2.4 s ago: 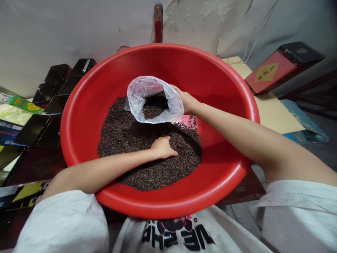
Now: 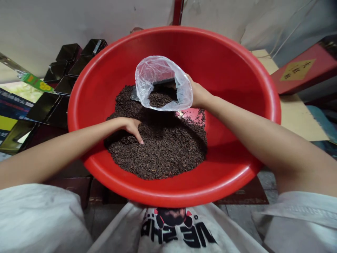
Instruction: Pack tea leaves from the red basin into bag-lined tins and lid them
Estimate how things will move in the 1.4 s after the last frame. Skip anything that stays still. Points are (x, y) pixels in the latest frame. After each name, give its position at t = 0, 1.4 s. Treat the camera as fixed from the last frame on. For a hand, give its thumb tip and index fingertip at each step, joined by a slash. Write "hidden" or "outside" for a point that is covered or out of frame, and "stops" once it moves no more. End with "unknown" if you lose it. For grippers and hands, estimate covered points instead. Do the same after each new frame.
left hand: (143, 144)/(144, 133) (169, 159)/(171, 146)

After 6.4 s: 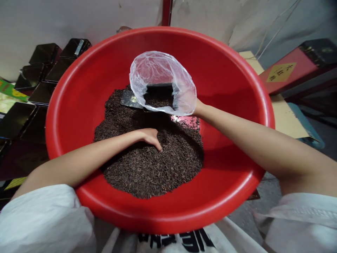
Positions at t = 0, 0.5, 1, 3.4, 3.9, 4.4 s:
clear plastic liner bag: hidden hidden (153, 86) hidden (156, 91) (162, 88)
handful of dark tea leaves: hidden hidden (167, 110) hidden (175, 153) (161, 84)
left hand: (161, 152)/(159, 146) (172, 155)/(173, 148) (180, 131)/(179, 113) (186, 153)/(183, 139) (176, 169)/(177, 156) (165, 98)/(161, 83)

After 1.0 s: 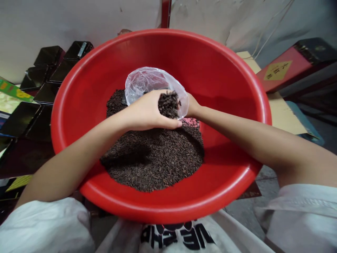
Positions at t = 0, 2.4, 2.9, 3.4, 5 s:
clear plastic liner bag: (154, 84) hidden (157, 90) (163, 87) (158, 91)
handful of dark tea leaves: (168, 105) hidden (176, 148) (162, 82) hidden
left hand: (181, 125)/(180, 108) (187, 150)/(183, 137) (177, 162)/(179, 150) (165, 95)/(162, 81) (177, 160)/(175, 154)

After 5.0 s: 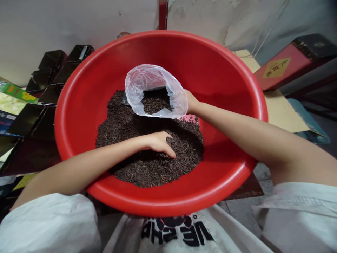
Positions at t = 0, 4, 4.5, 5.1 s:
rectangular tea tin with black rim: (157, 101) (152, 106) (153, 107) (147, 101)
clear plastic liner bag: (156, 91) (162, 90) (165, 96) (158, 78)
handful of dark tea leaves: hidden (169, 137) (151, 74) hidden
left hand: (175, 157)/(173, 152) (147, 120)/(144, 99) (145, 121)/(143, 95) (145, 116)/(137, 91)
right hand: (164, 110)/(164, 90) (148, 142)/(149, 140) (138, 89)/(139, 83) (132, 135)/(134, 133)

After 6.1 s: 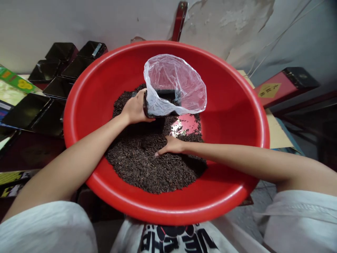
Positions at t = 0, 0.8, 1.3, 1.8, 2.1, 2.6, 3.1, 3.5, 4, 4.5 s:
rectangular tea tin with black rim: (161, 103) (164, 111) (163, 110) (163, 108) (156, 101) (161, 108) (167, 116) (173, 119) stops
clear plastic liner bag: (174, 84) (177, 99) (175, 98) (173, 97) (162, 74) (167, 84) (172, 93) (183, 91) (188, 97) (188, 95)
handful of dark tea leaves: hidden (177, 145) (189, 83) hidden hidden hidden hidden hidden hidden hidden
left hand: (154, 119)/(152, 91) (153, 122)/(154, 100) unknown
right hand: (155, 156)/(155, 145) (170, 165)/(165, 154) (171, 95)/(174, 90) (162, 97)/(160, 90) (182, 78)/(183, 73) unknown

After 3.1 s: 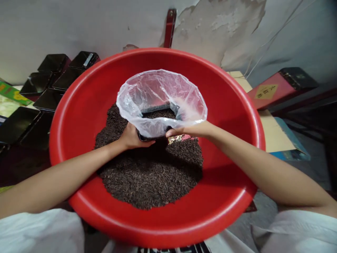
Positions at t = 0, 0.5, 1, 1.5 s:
rectangular tea tin with black rim: (157, 125) (165, 127) stops
clear plastic liner bag: (161, 103) (171, 101) (176, 107) (175, 106)
left hand: (154, 141)/(148, 120) (154, 138)/(150, 109) (156, 142)/(157, 113) (156, 140)/(157, 111)
right hand: (163, 134)/(160, 104) (192, 88)/(187, 80) (151, 108)/(162, 118) (140, 106)/(165, 119)

